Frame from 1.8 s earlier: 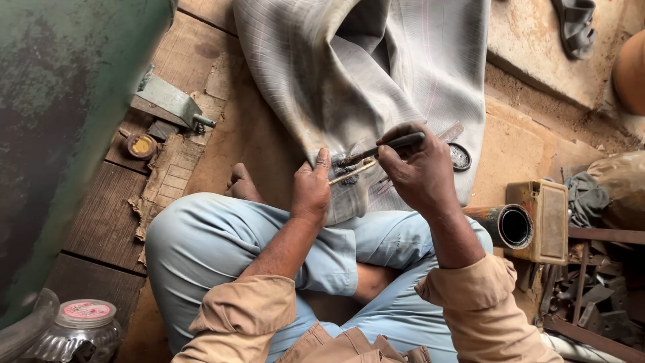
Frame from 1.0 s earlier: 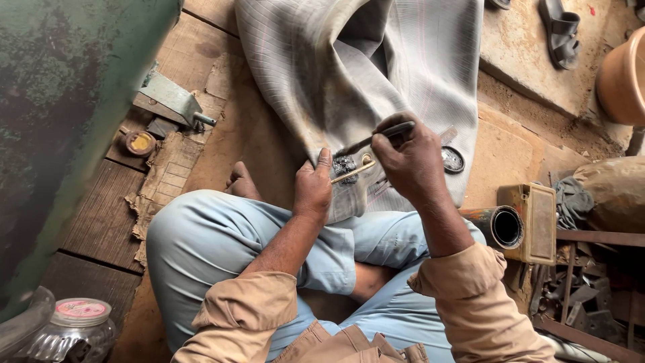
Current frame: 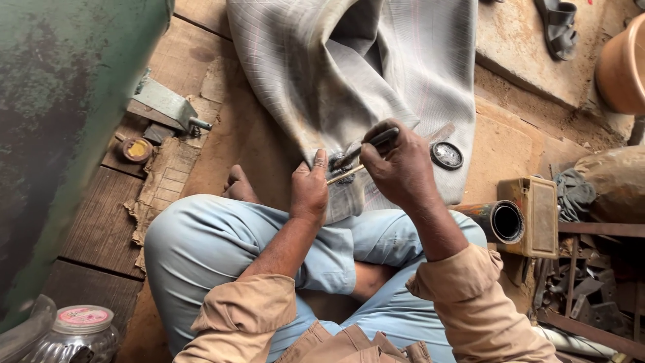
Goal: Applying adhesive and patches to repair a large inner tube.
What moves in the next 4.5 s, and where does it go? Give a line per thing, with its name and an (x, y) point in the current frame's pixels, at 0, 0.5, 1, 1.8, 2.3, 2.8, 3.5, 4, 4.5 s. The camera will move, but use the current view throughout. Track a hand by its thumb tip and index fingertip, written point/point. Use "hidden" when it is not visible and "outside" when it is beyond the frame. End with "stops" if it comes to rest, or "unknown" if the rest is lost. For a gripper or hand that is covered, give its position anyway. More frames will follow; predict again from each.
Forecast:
black-handled adhesive brush: (365, 147) (365, 150) (372, 144) (377, 138) (368, 141) (370, 147) (386, 139) (379, 143) (378, 132)
right hand: (365, 145)/(369, 144) (361, 150)/(370, 149) (375, 141)/(378, 138) (378, 136)/(381, 133) (367, 139)/(371, 137) (373, 146)/(376, 145) (390, 134)/(393, 133) (388, 137)/(392, 136) (384, 127)/(384, 128)

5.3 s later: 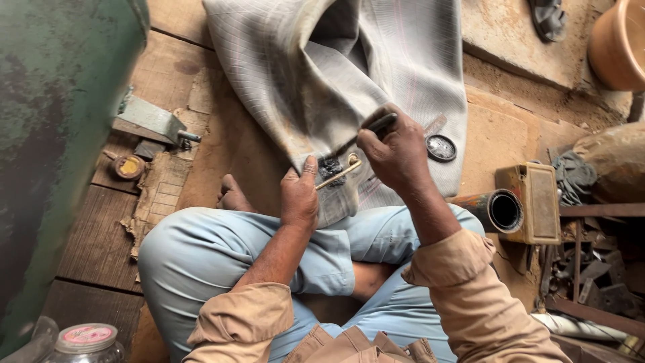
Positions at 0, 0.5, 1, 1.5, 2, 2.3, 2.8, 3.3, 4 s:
black-handled adhesive brush: (363, 134) (357, 142) (414, 157) (413, 206) (384, 188) (388, 194) (388, 201) (383, 203) (434, 198)
large grey inner tube: (343, 86) (347, 90) (356, 103) (380, 93) (380, 95) (373, 97) (373, 99) (369, 96) (360, 96)
left hand: (309, 157)/(319, 158) (311, 157)/(320, 162) (310, 166)/(319, 168) (324, 165)/(311, 177) (338, 170)/(337, 173) (335, 169)/(334, 173) (332, 176)/(329, 182) (332, 174)/(327, 181) (303, 173)/(307, 173)
right hand: (364, 132)/(367, 132) (356, 139)/(362, 139) (428, 159)/(425, 152) (421, 216)/(420, 205) (381, 197)/(384, 183) (390, 202)/(390, 192) (389, 209)/(391, 200) (383, 209)/(385, 201) (447, 199)/(442, 193)

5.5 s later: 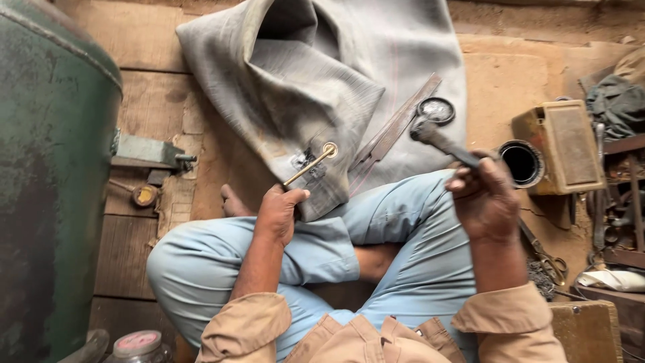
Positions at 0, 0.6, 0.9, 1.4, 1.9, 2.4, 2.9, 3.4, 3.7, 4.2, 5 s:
black-handled adhesive brush: (456, 151) (622, 157) (572, 161) (543, 148) (595, 157) (583, 159) (527, 141) (618, 158) (609, 161) (556, 172) (542, 131)
large grey inner tube: (333, 93) (330, 79) (329, 76) (346, 67) (339, 68) (332, 71) (338, 65) (338, 69) (333, 71) (330, 71) (325, 80)
left hand: (306, 192)/(306, 177) (298, 182)/(295, 184) (299, 185)/(300, 179) stops
right hand: (491, 161)/(478, 152) (633, 158)/(636, 153) (593, 153)/(591, 150) (538, 145)/(543, 149) (621, 152)/(613, 154) (607, 153)/(599, 155) (523, 139)/(531, 142) (644, 153)/(635, 156) (640, 159)/(628, 161) (568, 172)/(565, 169) (589, 146)/(577, 139)

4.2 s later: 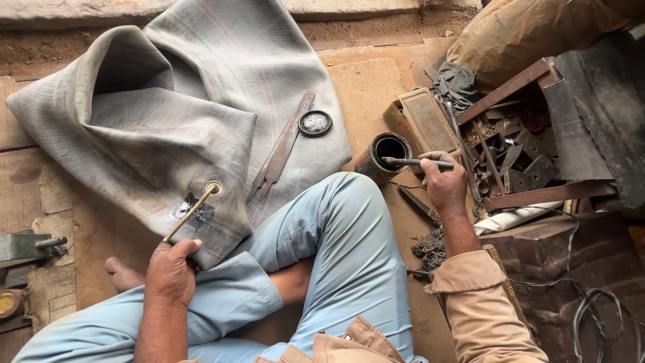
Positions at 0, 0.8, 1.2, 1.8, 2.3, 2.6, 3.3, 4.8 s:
black-handled adhesive brush: (417, 162) (391, 133) (241, 217) (216, 227) (219, 224) (212, 235) stops
large grey inner tube: (192, 123) (188, 133) (171, 140) (167, 145) (169, 146) (167, 147) (169, 146) (174, 148)
right hand: (425, 160)/(423, 157) (425, 138)/(416, 134) (251, 218)/(246, 212) (221, 230)/(215, 223) (221, 227)/(216, 221) (216, 237)/(209, 231) (209, 239)/(202, 233) (209, 236)/(204, 231)

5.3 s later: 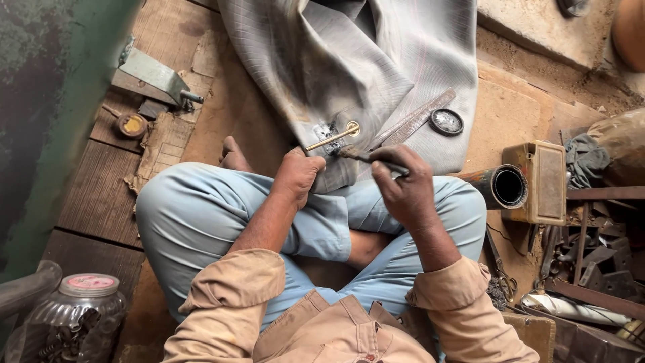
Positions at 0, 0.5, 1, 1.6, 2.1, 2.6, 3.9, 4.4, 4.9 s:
black-handled adhesive brush: (372, 160) (375, 159) (374, 160) (373, 163) (367, 167) (377, 166) (365, 169) (406, 157) (394, 125)
large grey inner tube: (354, 75) (355, 75) (355, 74) (356, 73) (357, 74) (360, 72) (361, 74) (369, 72) (370, 62)
left hand: (324, 165)/(328, 154) (324, 165)/(326, 153) (323, 166)/(327, 150) (324, 165)/(328, 151) (324, 167)/(327, 154) (324, 168)/(330, 156) (323, 169)/(329, 155) (310, 149)/(312, 150) (376, 194)/(354, 152)
right hand: (378, 163)/(376, 156) (378, 162)/(376, 156) (374, 162)/(371, 155) (371, 167)/(371, 159) (370, 168)/(369, 161) (379, 168)/(376, 159) (367, 174)/(365, 165) (419, 153)/(413, 152) (403, 115)/(398, 116)

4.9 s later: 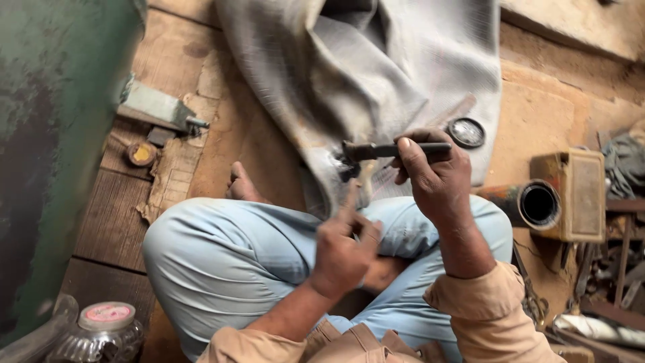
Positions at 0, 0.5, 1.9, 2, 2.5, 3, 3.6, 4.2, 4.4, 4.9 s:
black-handled adhesive brush: (396, 150) (375, 154) (360, 135) (368, 139) (369, 158) (408, 130) (415, 137) (419, 131) (433, 125) (369, 137)
large grey inner tube: (368, 83) (346, 91) (342, 95) (343, 94) (337, 95) (338, 90) (358, 67) (355, 72) (361, 69) (355, 79)
left hand: (378, 225)/(354, 179) (395, 247)/(357, 182) (392, 244)/(358, 182) (392, 245)/(356, 182) (395, 251)/(362, 181) (360, 215)/(347, 177) (321, 144)/(324, 147) (312, 150)/(314, 153) (313, 146)/(319, 147) (314, 148)/(325, 142)
right hand: (406, 141)/(401, 140) (378, 140)/(379, 148) (362, 122)/(364, 132) (368, 122)/(368, 131) (372, 141)/(373, 149) (418, 125)/(413, 125) (423, 137)/(421, 132) (425, 136)/(427, 123) (426, 126)/(427, 117) (357, 136)/(366, 136)

